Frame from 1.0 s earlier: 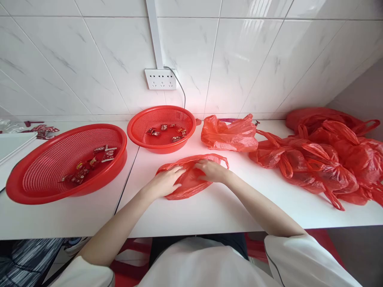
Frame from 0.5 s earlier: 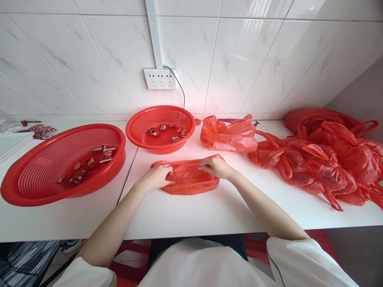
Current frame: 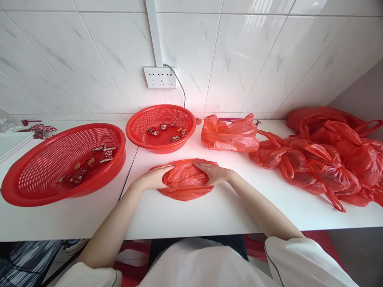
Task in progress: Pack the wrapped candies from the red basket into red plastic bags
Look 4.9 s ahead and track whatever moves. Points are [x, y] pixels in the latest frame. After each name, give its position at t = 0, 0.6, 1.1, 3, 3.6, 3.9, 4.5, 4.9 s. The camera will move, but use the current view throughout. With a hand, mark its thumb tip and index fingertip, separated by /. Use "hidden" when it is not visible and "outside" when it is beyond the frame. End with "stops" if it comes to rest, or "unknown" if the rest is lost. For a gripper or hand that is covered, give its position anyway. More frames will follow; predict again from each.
red plastic basket with a small square patch: [161, 128] [160, 125] [169, 111] [199, 117] [193, 113] [181, 110] [186, 115] [187, 115]
bunch of wrapped candies: [168, 131] [168, 128] [179, 144] [189, 147] [185, 144] [177, 142] [182, 146] [181, 145]
left hand: [174, 185]/[181, 169] [158, 150]/[160, 149] [168, 159]/[171, 154] [179, 167]/[179, 171] [176, 162]/[178, 160] [170, 160]/[170, 157] [172, 160]/[173, 156] [170, 159]/[170, 156]
right hand: [205, 188]/[195, 162] [201, 171]/[197, 170] [203, 167]/[199, 164] [189, 168]/[188, 154] [201, 157]/[192, 157] [193, 164]/[190, 165] [189, 171]/[188, 154] [194, 167]/[187, 163]

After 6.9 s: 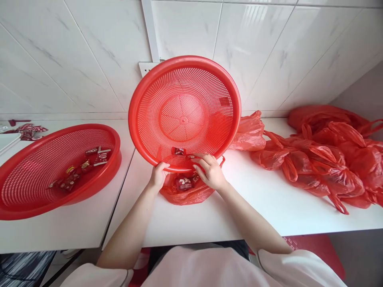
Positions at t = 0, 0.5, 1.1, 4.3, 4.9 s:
red plastic basket with a small square patch: [184, 115] [184, 116] [174, 116] [18, 191] [18, 191]
left hand: [170, 164]/[169, 163] [171, 164]/[171, 163] [168, 162]/[171, 160] [151, 166]/[151, 165] [155, 184]/[151, 189]
right hand: [195, 168]/[191, 160] [196, 169]/[190, 167] [193, 171]/[188, 167] [153, 183]/[145, 169] [220, 162]/[222, 153]

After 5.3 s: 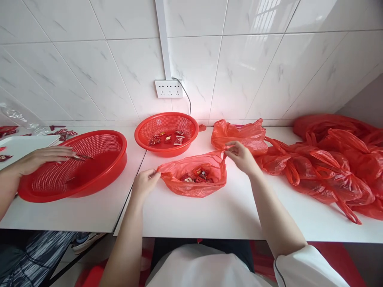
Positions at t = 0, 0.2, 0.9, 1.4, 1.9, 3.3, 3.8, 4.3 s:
red plastic bag: [194, 175] [197, 168] [193, 168] [200, 172] [206, 178] [205, 167] [206, 167] hidden
left hand: [161, 173]/[160, 179] [148, 156]/[151, 157] [204, 160]/[198, 134] [206, 171]/[210, 153] [216, 167]/[213, 178] [211, 183]/[212, 158] [209, 180]/[213, 163] [198, 161]/[193, 169]
right hand: [226, 152]/[226, 147] [249, 133]/[250, 127] [198, 136]/[198, 135] [199, 144]/[192, 146] [197, 144]/[195, 146] unknown

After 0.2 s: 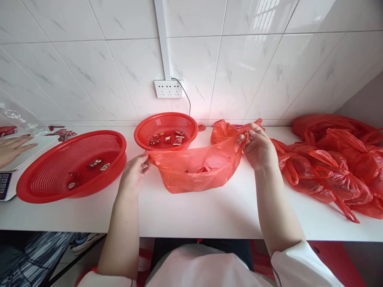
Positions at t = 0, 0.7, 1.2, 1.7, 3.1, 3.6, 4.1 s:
red plastic bag: [196, 167] [193, 167] [199, 172] [205, 177] [205, 167] [206, 167] hidden
left hand: [148, 156]/[150, 157] [203, 160]/[198, 134] [205, 171]/[209, 153] [216, 167]/[213, 178] [211, 183]/[212, 158] [209, 180]/[212, 163] [198, 161]/[193, 169]
right hand: [248, 132]/[249, 127] [198, 136]/[198, 135] [199, 144]/[192, 146] [197, 144]/[194, 146] unknown

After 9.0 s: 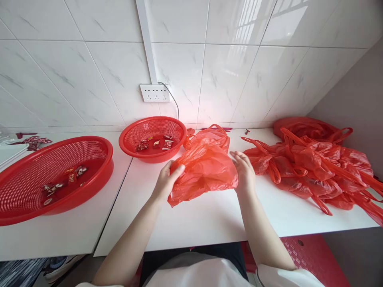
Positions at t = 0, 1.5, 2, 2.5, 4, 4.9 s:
red plastic basket: [153, 138] [153, 138] [153, 138] [153, 138] [153, 138] [154, 127]
red plastic bag: [202, 170] [185, 167] [180, 172] [190, 188] [182, 192] [173, 190]
left hand: [188, 169]/[187, 166] [144, 185]/[139, 167] unknown
right hand: [231, 156]/[227, 153] [207, 175]/[208, 159] [210, 191]/[197, 180] [192, 193]/[191, 198] [198, 201]/[192, 172] [193, 173]/[190, 168]

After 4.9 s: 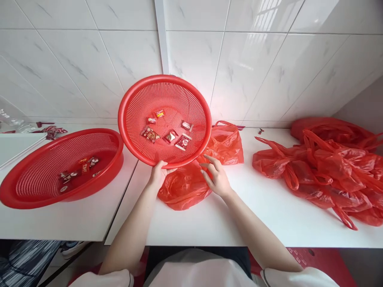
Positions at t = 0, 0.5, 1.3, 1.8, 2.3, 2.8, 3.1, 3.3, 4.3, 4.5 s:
red plastic basket: [165, 122] [185, 116] [173, 114] [171, 113] [179, 115] [178, 120] [185, 122] [189, 124] [191, 128] [186, 127]
bunch of wrapped candies: [168, 132] [182, 151] [177, 149] [175, 148] [180, 150] [179, 152] [178, 153] [183, 155] [180, 192] [180, 192]
left hand: [167, 163]/[165, 164] [173, 168]/[174, 166] [169, 165]/[168, 167] [167, 165]/[167, 163] [171, 166]/[171, 165] [169, 167]/[171, 168] unknown
right hand: [204, 172]/[200, 166] [194, 173]/[196, 155] [185, 211]/[179, 193] [194, 185]/[183, 180] [195, 177]/[190, 168] [180, 175]/[176, 169] [185, 173]/[181, 163] [174, 170]/[178, 150] [183, 177]/[184, 158] [185, 180]/[182, 167]

